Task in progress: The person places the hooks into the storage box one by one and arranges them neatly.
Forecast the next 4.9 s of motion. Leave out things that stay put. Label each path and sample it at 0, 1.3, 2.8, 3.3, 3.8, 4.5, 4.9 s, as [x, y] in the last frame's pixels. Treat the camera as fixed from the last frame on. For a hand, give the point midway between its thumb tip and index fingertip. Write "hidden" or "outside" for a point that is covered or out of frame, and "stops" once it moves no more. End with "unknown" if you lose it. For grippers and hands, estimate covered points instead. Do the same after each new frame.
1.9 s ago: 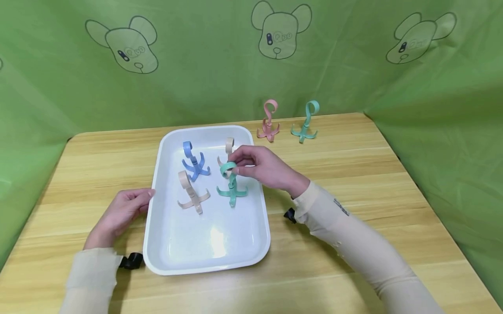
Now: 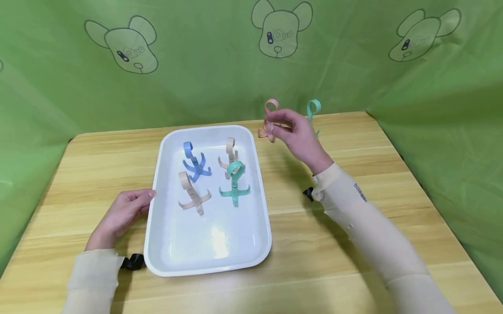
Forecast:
pink plastic hook: [270, 120] [269, 121] [274, 124] [279, 129] [281, 137] [280, 152] [274, 165]
right hand: [279, 124] [286, 104] [290, 107] [297, 110] [301, 117] [297, 132] [292, 146]

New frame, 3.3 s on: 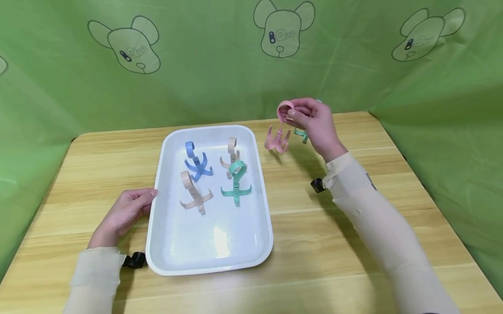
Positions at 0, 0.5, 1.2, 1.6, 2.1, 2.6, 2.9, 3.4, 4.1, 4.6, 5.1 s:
pink plastic hook: [281, 129] [283, 137] [282, 152] [277, 165] [265, 188] [242, 200] [229, 209] [209, 226] [203, 234] stops
right hand: [299, 109] [303, 116] [299, 132] [294, 145] [277, 167] [250, 183] [235, 193] [214, 209] [209, 224] [209, 226] [222, 211]

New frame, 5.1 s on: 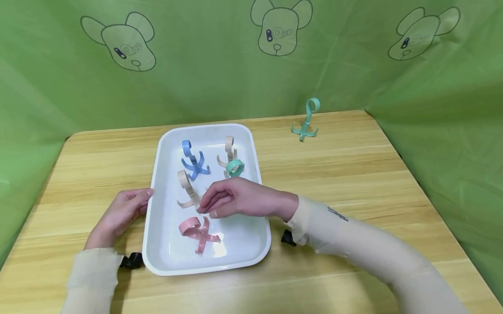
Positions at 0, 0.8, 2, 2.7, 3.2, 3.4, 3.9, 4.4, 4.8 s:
right hand: [220, 210] [258, 163] [312, 107] [328, 96] [325, 104] [323, 107] stops

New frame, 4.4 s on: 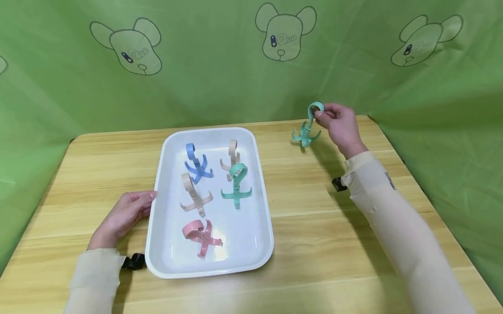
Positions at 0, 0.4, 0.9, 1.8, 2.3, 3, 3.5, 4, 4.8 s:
green plastic hook: [309, 126] [307, 129] [302, 134] [299, 144] [295, 152] [286, 172] [270, 185] [252, 203] [241, 221]
right hand: [327, 111] [326, 113] [320, 117] [314, 125] [311, 131] [299, 146] [283, 163] [263, 183] [248, 203]

